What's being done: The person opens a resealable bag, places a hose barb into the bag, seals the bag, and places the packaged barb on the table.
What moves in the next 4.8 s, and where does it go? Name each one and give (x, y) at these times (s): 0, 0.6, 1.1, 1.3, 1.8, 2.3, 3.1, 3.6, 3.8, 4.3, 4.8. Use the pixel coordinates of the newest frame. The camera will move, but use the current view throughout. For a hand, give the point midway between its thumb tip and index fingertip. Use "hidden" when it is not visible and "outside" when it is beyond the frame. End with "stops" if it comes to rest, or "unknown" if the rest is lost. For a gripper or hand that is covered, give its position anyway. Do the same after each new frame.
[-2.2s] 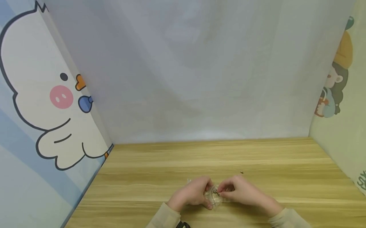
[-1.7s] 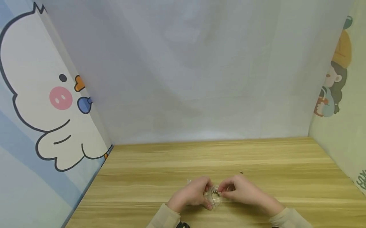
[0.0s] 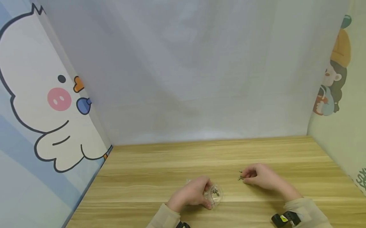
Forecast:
small dark metal hose barb: (243, 181) (242, 181) (242, 182) (242, 182) (243, 182) (243, 184) (238, 184) (227, 188) (221, 192) (216, 192) (215, 193)
right hand: (237, 176) (237, 177) (237, 177) (237, 178) (238, 179) (237, 179) (232, 181) (222, 185) (218, 187) (212, 188) (212, 189)

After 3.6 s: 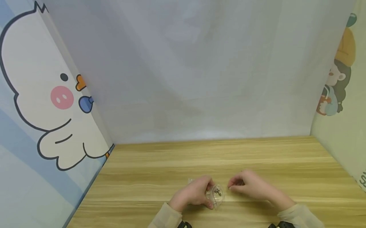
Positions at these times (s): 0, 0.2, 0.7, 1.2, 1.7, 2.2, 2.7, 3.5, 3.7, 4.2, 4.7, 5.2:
small dark metal hose barb: (229, 187) (223, 192) (218, 192) (217, 192) (218, 192) hidden hidden hidden hidden hidden hidden hidden
right hand: (224, 185) (220, 186) (214, 187) (214, 189) (215, 188) (216, 188) (216, 188) (230, 174) (232, 172) (235, 171) (235, 175) (236, 176)

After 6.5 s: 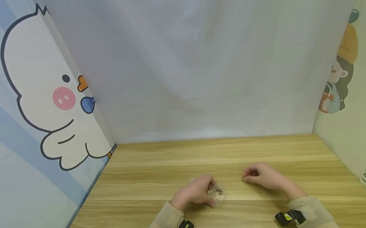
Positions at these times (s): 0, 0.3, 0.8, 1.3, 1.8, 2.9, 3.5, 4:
small dark metal hose barb: (244, 179) (241, 179) (233, 184) (225, 187) (220, 190) (219, 193) hidden hidden
right hand: (237, 175) (235, 176) (228, 181) (220, 184) (216, 187) (216, 189) (222, 181) (231, 171)

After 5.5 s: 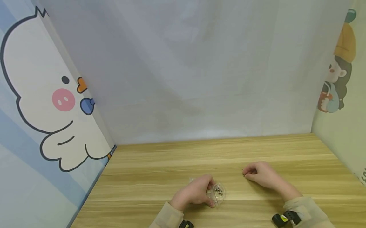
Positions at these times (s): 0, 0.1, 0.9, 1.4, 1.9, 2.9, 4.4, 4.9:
small dark metal hose barb: (244, 175) (244, 175) (244, 177) (240, 179) (230, 184) (218, 192) hidden hidden
right hand: (238, 172) (238, 172) (238, 173) (235, 176) (225, 182) (215, 189) (220, 181) (234, 168)

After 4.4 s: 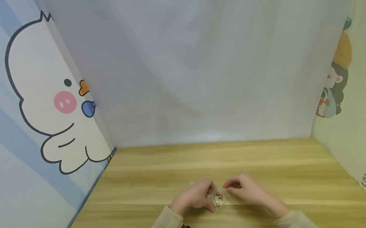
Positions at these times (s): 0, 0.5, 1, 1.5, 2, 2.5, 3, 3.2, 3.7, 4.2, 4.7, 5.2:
small dark metal hose barb: (244, 174) (244, 174) (244, 174) (244, 174) (245, 178) (244, 178) (244, 179) (244, 179) (243, 179) (235, 184) (226, 191) (220, 195)
right hand: (220, 185) (234, 171) (239, 170) (238, 173) (238, 175) (238, 175) (238, 175) (238, 176) (237, 176) (230, 181) (222, 189) (216, 192)

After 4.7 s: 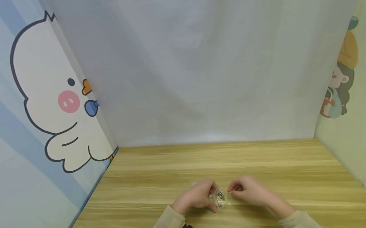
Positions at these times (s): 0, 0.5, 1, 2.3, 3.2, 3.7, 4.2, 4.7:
clear resealable plastic bag: (219, 199) (219, 199) (218, 200) (218, 199) (216, 199) (214, 206) (216, 208) (228, 210)
small dark metal hose barb: (228, 192) (223, 196) (221, 195) hidden hidden hidden hidden hidden
left hand: (212, 196) (212, 196) (212, 197) (213, 197) (213, 189) (212, 183) (214, 180) (216, 187)
right hand: (224, 189) (218, 192) (218, 192) (219, 205) (222, 201) (229, 199) (229, 193) (230, 185)

